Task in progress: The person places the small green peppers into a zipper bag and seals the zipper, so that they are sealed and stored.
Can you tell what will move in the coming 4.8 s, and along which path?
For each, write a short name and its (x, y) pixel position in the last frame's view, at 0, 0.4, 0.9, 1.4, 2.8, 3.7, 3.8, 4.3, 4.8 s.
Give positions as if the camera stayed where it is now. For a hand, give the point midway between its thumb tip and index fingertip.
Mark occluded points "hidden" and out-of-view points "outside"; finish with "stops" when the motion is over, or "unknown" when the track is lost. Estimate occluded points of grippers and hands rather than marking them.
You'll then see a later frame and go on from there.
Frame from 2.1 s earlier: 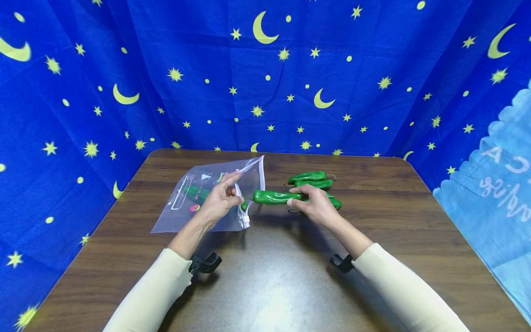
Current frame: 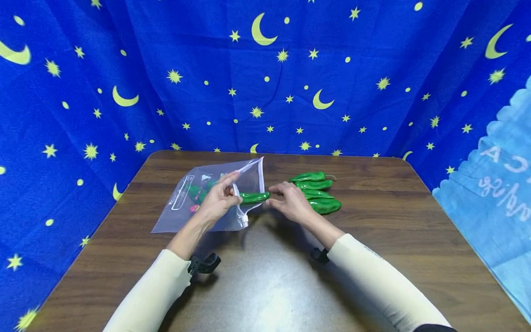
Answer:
right hand: (266, 196) (285, 196) (307, 196) (322, 197) (335, 209) (333, 212) (334, 213) (333, 211) (327, 207)

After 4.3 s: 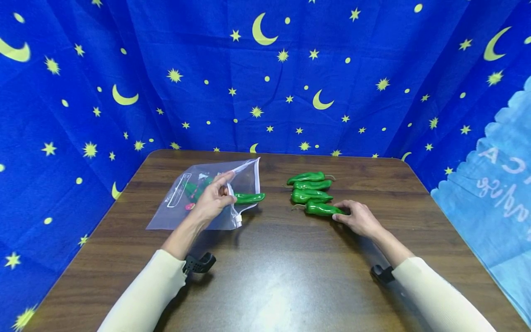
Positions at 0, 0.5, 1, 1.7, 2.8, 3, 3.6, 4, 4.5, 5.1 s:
small green pepper: (243, 198) (243, 198) (243, 198) (243, 198) (242, 196) (242, 195) (240, 192) (239, 189) (238, 186) (237, 183)
small green pepper: (324, 210) (319, 206) (309, 201) (297, 199) (292, 199) (289, 199) (280, 193) (274, 191) (263, 190) (254, 191)
right hand: (332, 211) (326, 207) (315, 204) (303, 201) (298, 201) (296, 200) (285, 195) (277, 192) (268, 191) (256, 190)

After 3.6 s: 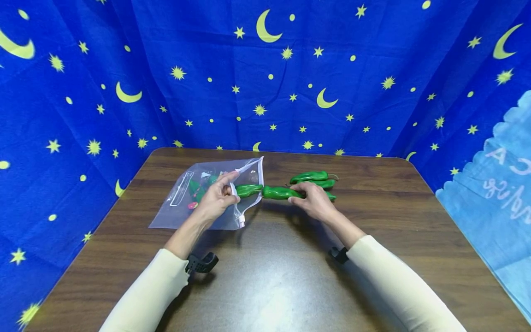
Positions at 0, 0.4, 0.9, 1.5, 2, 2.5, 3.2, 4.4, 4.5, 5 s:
small green pepper: (283, 193) (277, 190) (266, 189) (257, 191) (251, 195) stops
small green pepper: (319, 196) (319, 196) (319, 196) (319, 196) (319, 196) (319, 196) (315, 195) (312, 198) (312, 198) (309, 201)
right hand: (288, 194) (280, 191) (271, 190) (259, 189) (261, 189) (297, 189) (320, 191) (320, 200) stops

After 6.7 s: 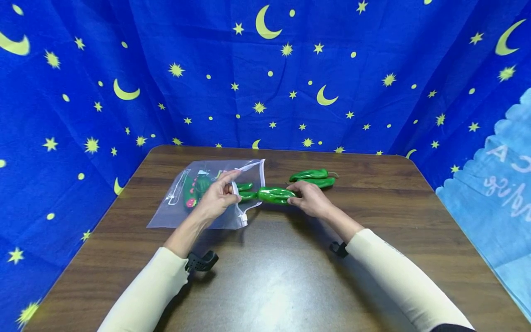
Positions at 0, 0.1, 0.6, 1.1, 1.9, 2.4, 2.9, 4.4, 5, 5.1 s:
small green pepper: (277, 196) (274, 195) (263, 195) (256, 196) stops
small green pepper: (316, 183) (316, 183) (316, 183) (316, 183) (316, 183) (313, 185) (314, 184) (319, 200) (308, 204) (307, 204)
right hand: (285, 195) (282, 194) (272, 195) (259, 196) (287, 185) (308, 180) (314, 180) (326, 203) (314, 207) (312, 207)

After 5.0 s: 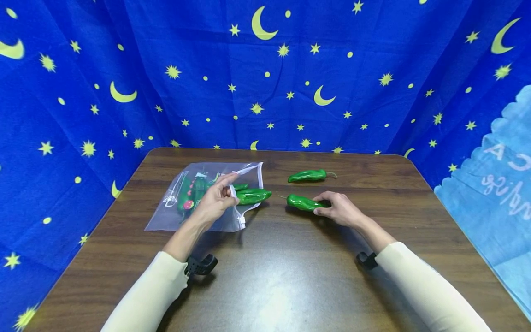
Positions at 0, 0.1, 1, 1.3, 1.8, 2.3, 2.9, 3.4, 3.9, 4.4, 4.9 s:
small green pepper: (305, 205) (304, 205) (284, 205) (280, 204) (289, 209) (291, 208) (285, 205) (271, 201) (259, 198) (255, 197) (249, 195)
right hand: (312, 207) (310, 207) (290, 209) (285, 208) (295, 214) (298, 213) (290, 209) (276, 206) (264, 203) (257, 199) (247, 195)

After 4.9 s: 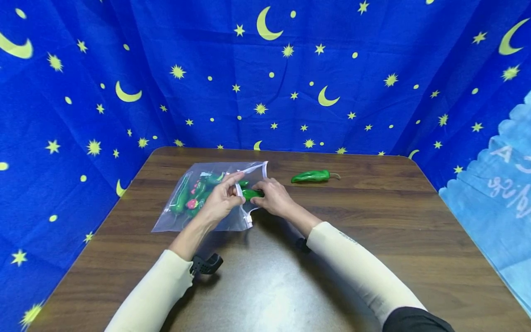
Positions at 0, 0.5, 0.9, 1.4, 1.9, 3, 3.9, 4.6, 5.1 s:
small green pepper: (312, 176) (312, 176) (309, 176) (311, 175) (315, 176) (318, 181) (311, 194) (298, 199) (286, 200)
right hand: (251, 195) (276, 183) (299, 175) (315, 174) (321, 175) (329, 183) (324, 196) (312, 201) (299, 202)

